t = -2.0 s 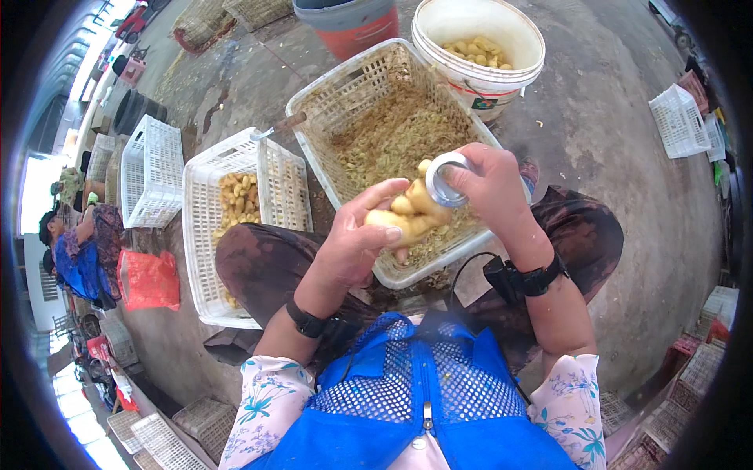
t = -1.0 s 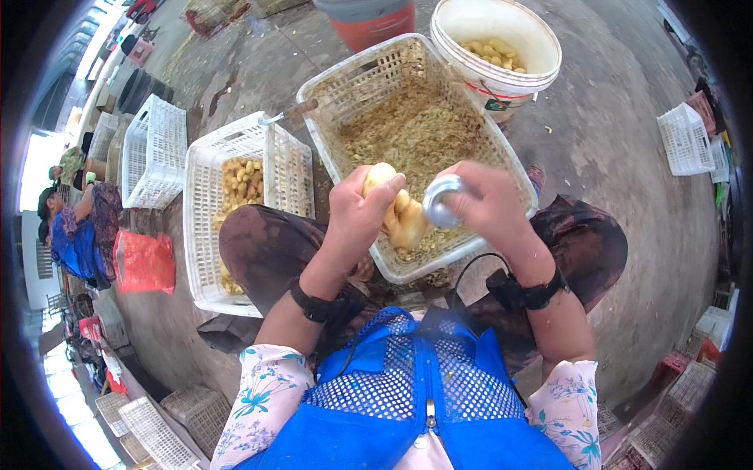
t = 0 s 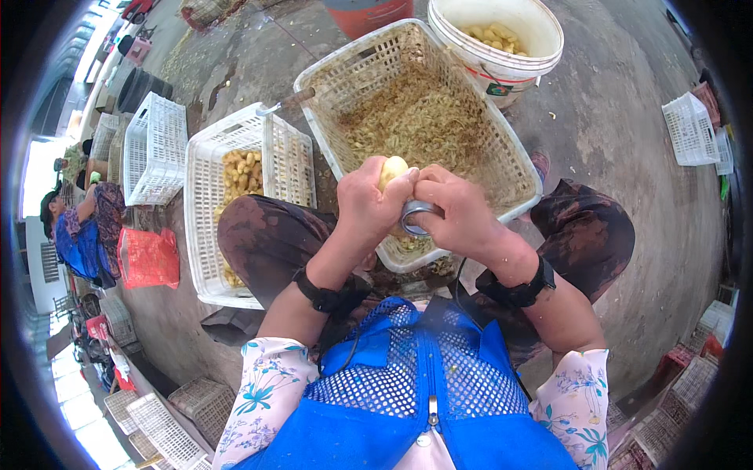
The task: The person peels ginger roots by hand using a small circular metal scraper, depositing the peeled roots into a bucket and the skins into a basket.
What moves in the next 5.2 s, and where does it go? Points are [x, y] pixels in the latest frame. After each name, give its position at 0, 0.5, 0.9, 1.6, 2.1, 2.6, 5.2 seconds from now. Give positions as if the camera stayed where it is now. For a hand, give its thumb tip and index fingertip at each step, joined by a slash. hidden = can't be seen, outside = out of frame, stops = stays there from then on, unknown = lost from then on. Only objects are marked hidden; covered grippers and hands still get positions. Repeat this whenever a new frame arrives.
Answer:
knobby yellow ginger root: [394, 176] [398, 199] [396, 201] [394, 186] [394, 188] [395, 183] [405, 186]
round metal scraper: [419, 217] [443, 187] [439, 182] [441, 184] [437, 182] [461, 164] [458, 175]
left hand: [411, 170]/[397, 171] [397, 162]/[398, 173] [388, 160]/[393, 171] [391, 154]/[392, 161] [392, 156]/[392, 164] [380, 147]/[384, 151] [399, 172]/[390, 160]
right hand: [415, 212]/[417, 200] [441, 182]/[440, 171] [438, 174]/[450, 174] [440, 187]/[440, 170] [435, 177]/[437, 167] [451, 160]/[463, 160] [456, 167]/[465, 168]

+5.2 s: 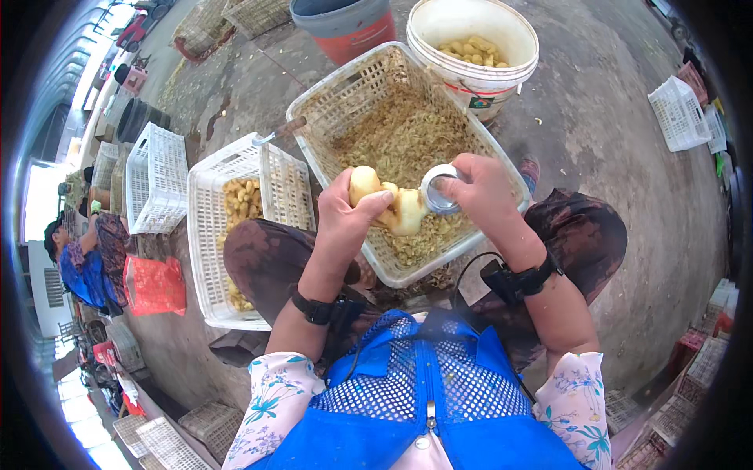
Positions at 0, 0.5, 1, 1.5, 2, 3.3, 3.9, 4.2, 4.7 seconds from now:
knobby yellow ginger root: [393, 204] [384, 196] [393, 189] [417, 189] [402, 187] [406, 198] [416, 209] [412, 211] [409, 212]
round metal scraper: [442, 189] [453, 177] [441, 188] [443, 178] [428, 188] [437, 185] [447, 187] [448, 195] [442, 197]
left hand: [386, 192]/[377, 181] [362, 171]/[371, 170] [369, 162]/[388, 163] [406, 185]/[432, 177] [420, 206]/[416, 181] [420, 217]/[421, 193] [423, 224]/[429, 200] [424, 230]/[424, 206] [420, 227]/[419, 206]
right hand: [440, 182]/[449, 182] [455, 167]/[449, 164] [437, 181]/[428, 164] [437, 171]/[437, 166] [428, 177]/[428, 170] [437, 179]/[441, 170] [445, 184]/[447, 168] [445, 186]/[454, 179] [442, 186]/[443, 179]

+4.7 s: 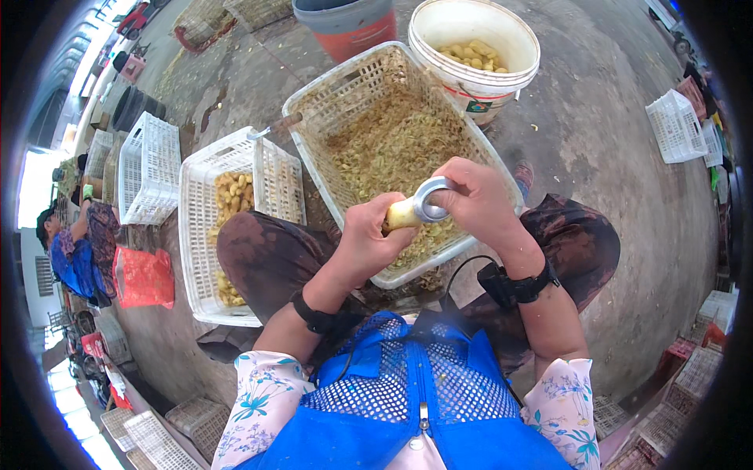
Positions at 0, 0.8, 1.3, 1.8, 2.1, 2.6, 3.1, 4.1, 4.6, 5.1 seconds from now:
knobby yellow ginger root: [401, 214] [398, 195] [406, 200] [404, 208] [397, 206] [388, 190] [410, 205] [390, 244] [422, 245] [389, 256]
round metal scraper: [434, 200] [433, 208] [426, 216] [434, 221] [439, 212] [435, 197] [445, 186] [470, 176] [479, 187] [443, 176]
left hand: [411, 229]/[411, 208] [405, 214]/[399, 183] [405, 214]/[404, 185] [404, 226]/[402, 200] [400, 222]/[393, 188] [382, 200]/[380, 163] [399, 220]/[410, 181] [349, 206]/[386, 208] [413, 233]/[426, 219] [374, 240]/[392, 232]
right hand: [435, 189]/[436, 182] [430, 199]/[427, 191] [423, 208]/[420, 202] [430, 215]/[426, 209] [435, 204]/[438, 207] [428, 188]/[428, 180] [439, 178]/[442, 177] [461, 177]/[459, 168] [471, 188]/[470, 179] [437, 175]/[432, 165]

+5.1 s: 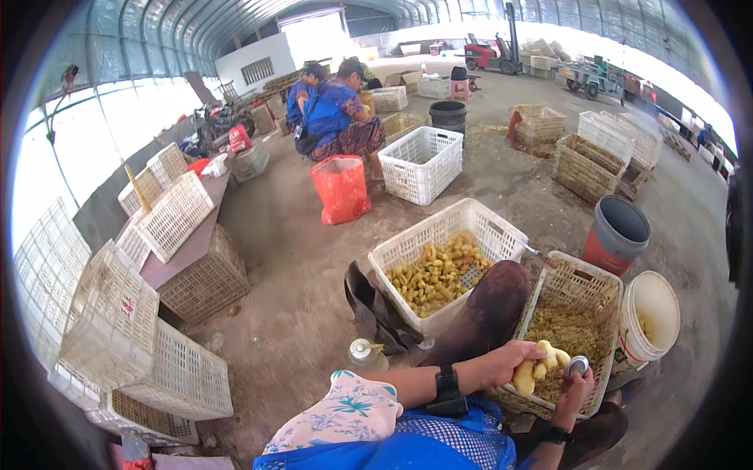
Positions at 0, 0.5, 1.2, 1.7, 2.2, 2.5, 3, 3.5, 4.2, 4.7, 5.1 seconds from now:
knobby yellow ginger root: [538, 365] [536, 364] [559, 359] [556, 374] [550, 340] [544, 337] [537, 351] [527, 363] [524, 366] [554, 336] [552, 349]
round metal scraper: [576, 368] [579, 365] [600, 357] [591, 344] [589, 345] [585, 349] [573, 358] [579, 350] [560, 355] [569, 355] [565, 359]
left hand: [545, 350]/[552, 356] [539, 353]/[547, 354] [562, 341]/[567, 351] [564, 353]/[570, 360] [557, 321]/[562, 334] [554, 315]/[560, 331] [549, 335]/[552, 347] [542, 345]/[542, 359] [539, 350]/[536, 365] [557, 326]/[564, 321] [548, 352]/[560, 343]
right hand: [575, 364]/[579, 357] [575, 362]/[579, 358] [597, 348]/[598, 342] [590, 339]/[589, 345] [590, 339]/[585, 333] [586, 347]/[587, 342] [577, 352]/[574, 347] [577, 352]/[572, 346] [565, 351]/[564, 353] [572, 350]/[572, 344] [568, 355]/[569, 348]

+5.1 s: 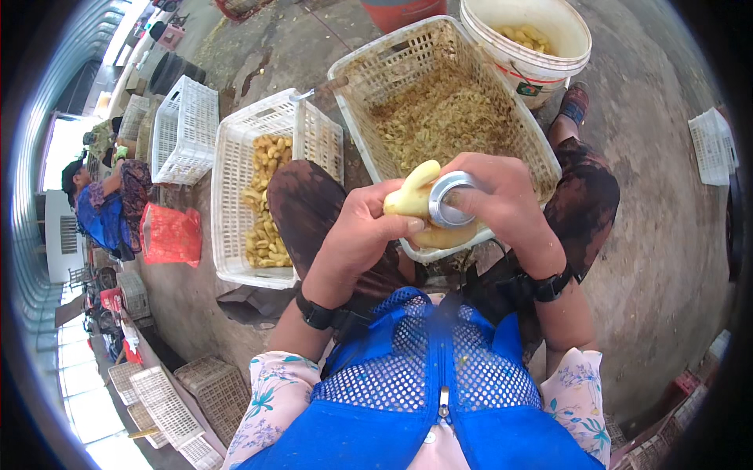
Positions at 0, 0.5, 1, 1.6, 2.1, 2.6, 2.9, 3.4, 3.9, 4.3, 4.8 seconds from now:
knobby yellow ginger root: [421, 206] [411, 181] [398, 183] [388, 195] [398, 211] [395, 209] [392, 214] [387, 211] [380, 210] [382, 198] [393, 196]
round metal scraper: [453, 200] [455, 189] [438, 205] [477, 166] [468, 165] [442, 183] [447, 177] [448, 173] [429, 190] [444, 175] [431, 191]
left hand: [416, 220]/[428, 180] [404, 198]/[412, 166] [390, 185]/[404, 167] [379, 194]/[394, 181] [391, 212]/[401, 198] [401, 225]/[404, 211] [396, 231]/[396, 215] [388, 227]/[388, 214] [386, 225]/[390, 212] [365, 192]/[384, 183] [382, 182]/[397, 177]
right hand: [452, 191]/[444, 180] [454, 183]/[451, 163] [434, 195]/[436, 182] [470, 158]/[461, 155] [455, 162]/[462, 159] [440, 173]/[447, 172] [449, 169]/[448, 165] [449, 164]/[450, 159] [431, 171]/[440, 174] [439, 170]/[437, 165] [424, 189]/[427, 176]

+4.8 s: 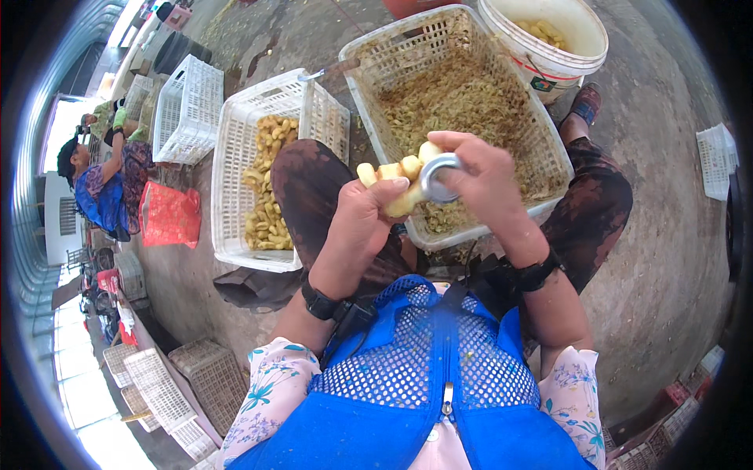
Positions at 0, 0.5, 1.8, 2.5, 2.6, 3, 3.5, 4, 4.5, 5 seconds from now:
knobby yellow ginger root: [402, 180] [405, 182] [411, 190] [412, 185] [407, 181] [406, 185] [408, 199] [414, 217] [423, 147] [447, 182]
round metal scraper: [442, 177] [452, 163] [445, 181] [467, 157] [449, 175] [449, 179] [442, 190] [445, 203] [458, 147] [489, 190]
left hand: [393, 164]/[407, 160] [395, 162]/[412, 161] [410, 205]/[418, 179] [409, 204]/[413, 176] [411, 200]/[413, 172] [409, 206]/[412, 175] [411, 212]/[413, 181] [406, 235]/[409, 203] [413, 132]/[420, 123] [442, 185]/[447, 151]
right hand: [436, 174]/[440, 162] [441, 160]/[438, 144] [443, 173]/[444, 173] [463, 150]/[453, 141] [451, 163]/[444, 147] [448, 173]/[437, 159] [437, 182]/[443, 183] [439, 194]/[443, 201] [459, 132]/[456, 141] [491, 169]/[473, 163]

